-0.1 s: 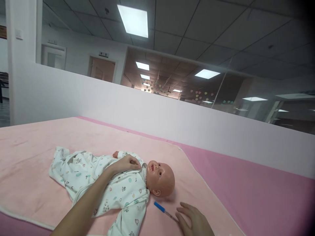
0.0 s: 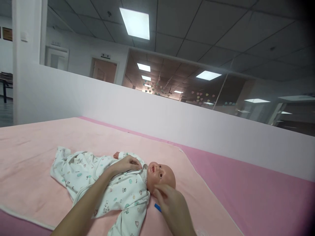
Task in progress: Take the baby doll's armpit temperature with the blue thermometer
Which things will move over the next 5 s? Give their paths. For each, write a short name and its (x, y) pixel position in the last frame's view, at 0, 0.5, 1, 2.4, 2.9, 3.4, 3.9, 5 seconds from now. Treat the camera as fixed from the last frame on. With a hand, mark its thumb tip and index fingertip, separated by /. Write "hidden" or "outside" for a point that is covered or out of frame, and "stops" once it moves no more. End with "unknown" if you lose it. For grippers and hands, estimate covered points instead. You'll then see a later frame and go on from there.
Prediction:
left hand: (141, 168)/(142, 169) (138, 161)/(138, 162) (139, 166)/(141, 167) (135, 171)/(137, 171) (136, 171)/(138, 167) stops
right hand: (164, 193)/(160, 194) (134, 174)/(130, 166) (140, 171)/(144, 162) (138, 172)/(134, 164) (138, 173)/(135, 164) (137, 175)/(134, 164) (139, 176)/(137, 173) (140, 175)/(136, 174)

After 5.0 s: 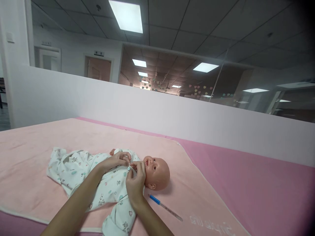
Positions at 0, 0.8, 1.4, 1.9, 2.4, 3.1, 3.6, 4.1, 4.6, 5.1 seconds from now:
left hand: (129, 164)/(131, 161) (129, 167)/(131, 159) (113, 173)/(119, 164) (114, 174)/(118, 166) (114, 172)/(116, 169) (113, 171)/(119, 164) (115, 167)/(118, 165) (114, 168)/(120, 162) (113, 154)/(118, 149) (101, 175)/(108, 165)
right hand: (134, 169)/(130, 168) (132, 172)/(127, 164) (117, 171)/(115, 166) (117, 170)/(116, 168) (118, 167)/(117, 170) (120, 167)/(117, 168) (114, 171)/(114, 167) (117, 170)/(116, 166) (100, 174)/(102, 171) (106, 167)/(106, 168)

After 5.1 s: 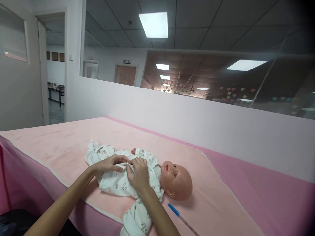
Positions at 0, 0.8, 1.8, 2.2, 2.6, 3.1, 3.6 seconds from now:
left hand: (124, 171)/(130, 164) (123, 170)/(125, 170) (121, 169)/(126, 165) (122, 170)/(127, 166) (123, 168)/(127, 165) (122, 170)/(129, 164) (122, 171)/(127, 168)

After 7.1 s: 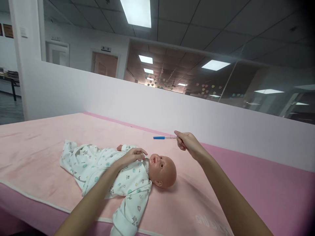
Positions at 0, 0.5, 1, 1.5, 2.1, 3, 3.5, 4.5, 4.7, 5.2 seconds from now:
blue-capped thermometer: (166, 138) (179, 126) (209, 109) (169, 192) (169, 197) stops
left hand: (145, 157)/(147, 155) (145, 157)/(147, 156) (144, 158)/(147, 156) (141, 165)/(146, 163) (139, 166)/(143, 160) (136, 160)/(141, 156) (138, 162)/(144, 155) (137, 162)/(144, 152) stops
right hand: (175, 130)/(183, 141) (175, 127)/(185, 137) (179, 120)/(188, 132) (179, 180)/(185, 200) (174, 184)/(176, 193) (139, 167)/(135, 156) (136, 169)/(132, 162) stops

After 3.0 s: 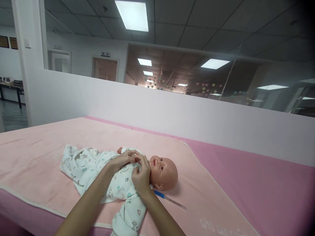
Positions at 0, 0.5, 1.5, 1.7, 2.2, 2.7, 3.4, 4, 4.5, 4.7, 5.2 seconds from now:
left hand: (136, 162)/(141, 157) (137, 164)/(144, 157) (136, 164)/(143, 153) (136, 164)/(143, 153) (136, 165)/(144, 153) (137, 166)/(145, 155) (129, 167)/(135, 158) (126, 166)/(133, 154) stops
right hand: (138, 169)/(134, 158) (136, 171)/(131, 164) (138, 169)/(131, 160) (138, 170)/(131, 161) (138, 170)/(132, 161) (139, 171)/(133, 163) (139, 170)/(130, 167) (125, 171)/(120, 172) (124, 169)/(121, 171) (124, 168)/(120, 170) (125, 168)/(121, 168)

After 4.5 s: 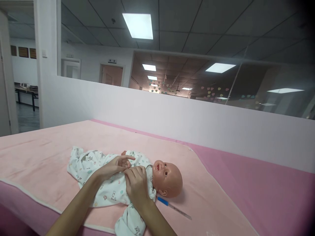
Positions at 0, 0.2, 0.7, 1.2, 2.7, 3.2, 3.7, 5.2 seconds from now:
left hand: (129, 170)/(135, 158) (129, 168)/(134, 156) (129, 170)/(135, 157) (128, 170)/(135, 157) (114, 165)/(115, 162) (113, 166)/(114, 164) (113, 165)/(114, 163) (146, 174)/(150, 169)
right hand: (127, 173)/(124, 175) (128, 173)/(123, 174) (128, 173)/(124, 172) (127, 171)/(127, 170) (114, 173)/(109, 175) (113, 172)/(112, 167) (112, 172)/(112, 173) (184, 217)/(185, 207)

